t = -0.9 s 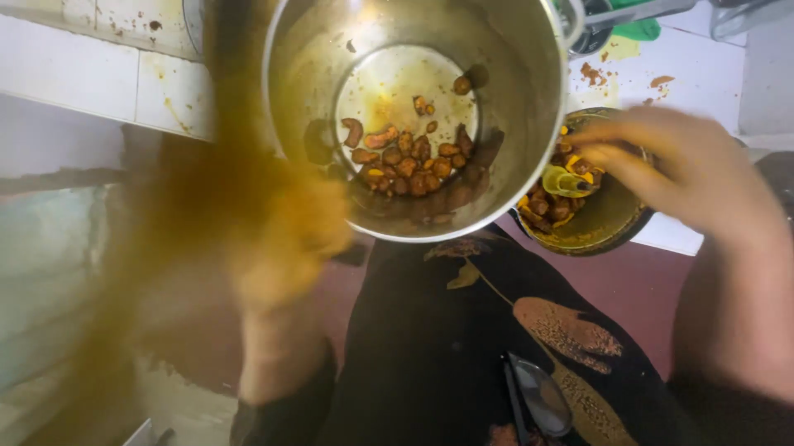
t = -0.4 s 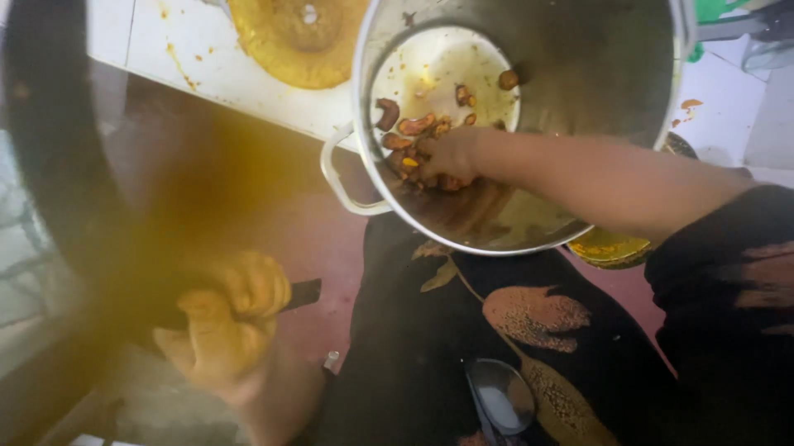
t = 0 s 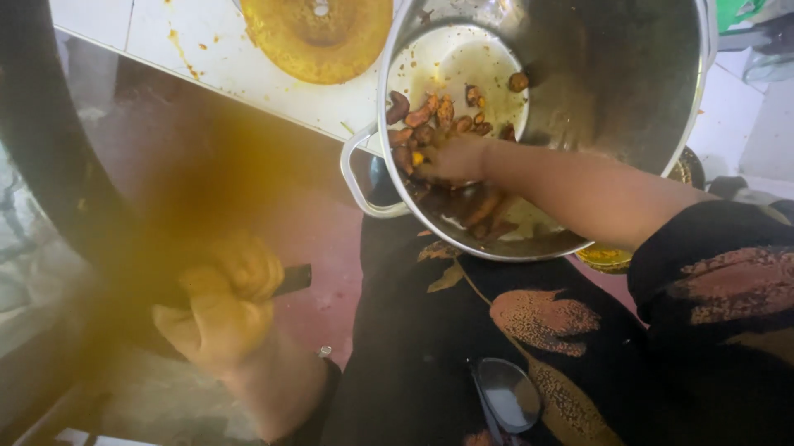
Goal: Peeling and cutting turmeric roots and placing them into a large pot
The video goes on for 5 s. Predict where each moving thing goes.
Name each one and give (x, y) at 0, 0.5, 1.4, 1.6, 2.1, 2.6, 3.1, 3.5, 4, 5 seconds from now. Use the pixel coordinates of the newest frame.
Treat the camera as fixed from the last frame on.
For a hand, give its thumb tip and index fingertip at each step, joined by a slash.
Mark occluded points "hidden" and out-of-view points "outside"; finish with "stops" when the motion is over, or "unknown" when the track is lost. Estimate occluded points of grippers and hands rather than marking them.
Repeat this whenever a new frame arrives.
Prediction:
black knife: (72, 211) (291, 194) (769, 285) (792, 292) outside outside outside (782, 260) (782, 270) outside
turmeric root: hidden (484, 153) outside outside outside outside outside outside outside outside
left hand: (211, 262)/(226, 299) (376, 312)/(385, 308) (718, 311)/(693, 304) (744, 322)/(721, 310) (742, 290)/(712, 309) (767, 273)/(709, 290) (747, 294)/(720, 288) (735, 292)/(724, 276) (732, 300)/(718, 281) outside/(745, 309)
right hand: (452, 179)/(421, 173) (488, 165)/(461, 157) outside outside outside outside outside outside outside outside

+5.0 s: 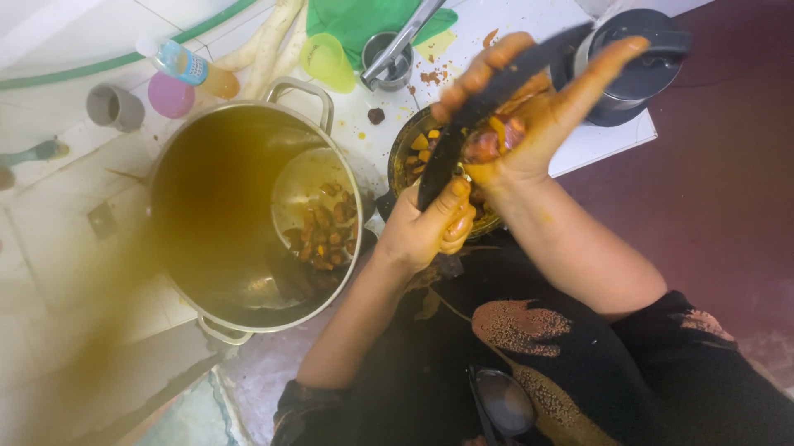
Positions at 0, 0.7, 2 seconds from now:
black knife: (478, 109) (484, 115) (501, 134)
left hand: (462, 185)/(454, 221) (474, 183)/(460, 224) (489, 189)/(480, 175)
right hand: (624, 54)/(496, 68) (560, 59)/(493, 100) (560, 58)/(497, 104)

